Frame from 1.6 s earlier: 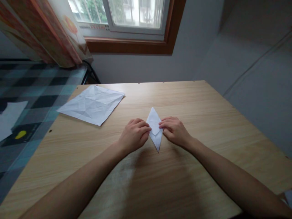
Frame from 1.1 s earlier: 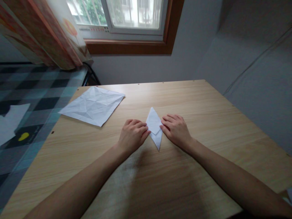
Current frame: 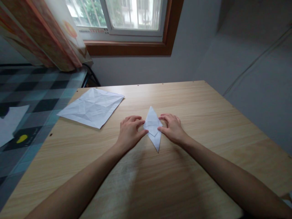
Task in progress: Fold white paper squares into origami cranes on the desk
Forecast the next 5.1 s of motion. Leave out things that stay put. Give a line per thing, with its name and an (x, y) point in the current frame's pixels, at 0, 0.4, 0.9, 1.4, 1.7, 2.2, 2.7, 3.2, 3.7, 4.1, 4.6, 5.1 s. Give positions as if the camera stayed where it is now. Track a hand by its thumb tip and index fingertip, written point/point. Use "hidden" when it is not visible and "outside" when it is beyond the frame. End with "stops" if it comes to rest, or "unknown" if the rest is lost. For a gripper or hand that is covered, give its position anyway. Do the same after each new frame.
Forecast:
partly folded white paper crane: (153, 128) (154, 128) (153, 129) (153, 129) (153, 129) (153, 129) (153, 130) (154, 129) (152, 130) (153, 131) (152, 129) (150, 133)
left hand: (147, 129)/(146, 123) (145, 128)/(146, 128) (151, 136)/(150, 135) (153, 139)/(149, 137) (153, 140)/(153, 139) (152, 137)/(149, 139) (149, 132)/(149, 132) (148, 135)/(152, 135) (146, 137)/(152, 135) (146, 138)/(152, 134) (148, 137)/(152, 134) (148, 134)/(149, 130)
right hand: (158, 127)/(158, 120) (162, 124)/(159, 126) (155, 137)/(154, 126) (165, 138)/(158, 126) (169, 126)/(162, 121) (156, 137)/(160, 139) (157, 131)/(156, 131) (166, 137)/(165, 140) (156, 127)/(153, 119) (157, 125)/(152, 127) (154, 132)/(152, 133) (153, 140)/(153, 142)

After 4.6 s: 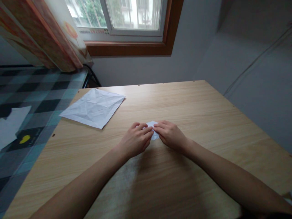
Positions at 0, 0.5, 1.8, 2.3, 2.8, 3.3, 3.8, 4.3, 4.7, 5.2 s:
partly folded white paper crane: (153, 130) (152, 133) (154, 134) (152, 130) (150, 120) (152, 128) stops
left hand: (150, 137)/(153, 134) (150, 134)/(151, 130) (154, 140)/(146, 132) (151, 133)/(147, 120) (150, 126)/(151, 130) (146, 132)/(149, 130) (150, 138)/(149, 133) (150, 133)/(146, 137) (149, 133)/(150, 133) (149, 134)/(152, 134)
right hand: (156, 132)/(153, 133) (155, 140)/(154, 142) (156, 129)/(158, 113) (154, 131)/(153, 125) (153, 128)/(156, 125) (175, 111)/(175, 108) (151, 141)/(155, 138) (153, 134)/(157, 136) (154, 134)/(153, 136) (158, 135)/(159, 138)

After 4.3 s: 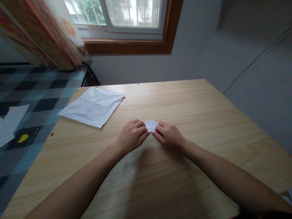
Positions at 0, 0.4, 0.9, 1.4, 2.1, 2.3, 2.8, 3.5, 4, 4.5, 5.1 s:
partly folded white paper crane: (151, 127) (151, 126) (152, 128) (153, 130) (151, 129) (152, 132) (152, 133) (150, 126) (150, 125) (150, 126) (149, 123)
left hand: (150, 132)/(145, 136) (148, 132)/(149, 132) (149, 133)/(152, 133) (148, 133)/(151, 133) (148, 132)/(150, 132) (146, 130)/(148, 130) (149, 132)/(147, 126) (150, 127)/(148, 129) (150, 125)/(148, 131) (148, 123)/(144, 131) (151, 127)/(148, 123)
right hand: (153, 133)/(156, 135) (154, 133)/(153, 135) (158, 134)/(158, 137) (158, 126)/(154, 127) (155, 134)/(155, 136) (153, 132)/(158, 138) (154, 129)/(152, 117) (151, 124)/(157, 113) (152, 123)/(153, 129) (149, 124)/(154, 127) (150, 125)/(154, 124)

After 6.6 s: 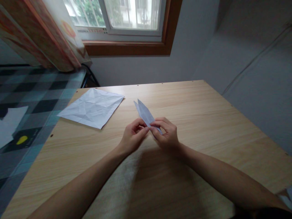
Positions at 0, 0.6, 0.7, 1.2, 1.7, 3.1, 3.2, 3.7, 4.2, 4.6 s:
partly folded white paper crane: (148, 119) (150, 121) (150, 121) (149, 121) (148, 121) (152, 134) (152, 134) (152, 133) (152, 131) (151, 130)
left hand: (150, 129)/(149, 129) (146, 125)/(139, 120) (147, 125)/(140, 122) (150, 129)/(148, 126) (149, 127)/(147, 125) (149, 128)/(141, 128) (150, 128)/(142, 128) (151, 129)/(142, 130) (147, 130)/(148, 124) (148, 132)/(147, 122)
right hand: (151, 128)/(149, 127) (151, 126)/(153, 121) (151, 126)/(153, 121) (150, 130)/(151, 123) (150, 130)/(150, 122) (150, 125)/(153, 129) (150, 124)/(154, 129) (150, 125)/(151, 124) (155, 122)/(155, 122) (157, 128)/(153, 124)

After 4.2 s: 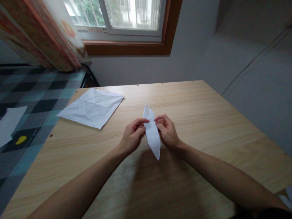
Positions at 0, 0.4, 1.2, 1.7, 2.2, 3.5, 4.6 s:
left hand: (146, 129)/(148, 124) (148, 132)/(147, 122) (150, 128)/(146, 127) (147, 126)/(141, 128) (149, 127)/(150, 121) unknown
right hand: (155, 122)/(155, 122) (157, 128)/(153, 124) (152, 126)/(155, 127) (151, 127)/(155, 117) (148, 127)/(153, 124) (155, 131)/(150, 126) (147, 130)/(149, 131)

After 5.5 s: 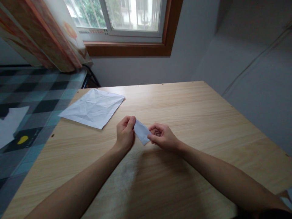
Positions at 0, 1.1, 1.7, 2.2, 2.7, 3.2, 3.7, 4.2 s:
partly folded white paper crane: (142, 132) (147, 119) (149, 119) (148, 118) (148, 117) (146, 119) (145, 120) (149, 128)
left hand: (135, 117)/(134, 125) (152, 130)/(148, 127) (148, 126)/(146, 124) (148, 128)/(141, 121) (148, 128)/(140, 118) (149, 127)/(145, 123) (150, 130)/(141, 112) (149, 129)/(150, 119)
right hand: (146, 137)/(147, 133) (147, 135)/(153, 131) (151, 128)/(155, 126) (153, 126)/(156, 121) (152, 126)/(156, 121) (152, 128)/(153, 125) (150, 130)/(151, 129) (156, 126)/(158, 116)

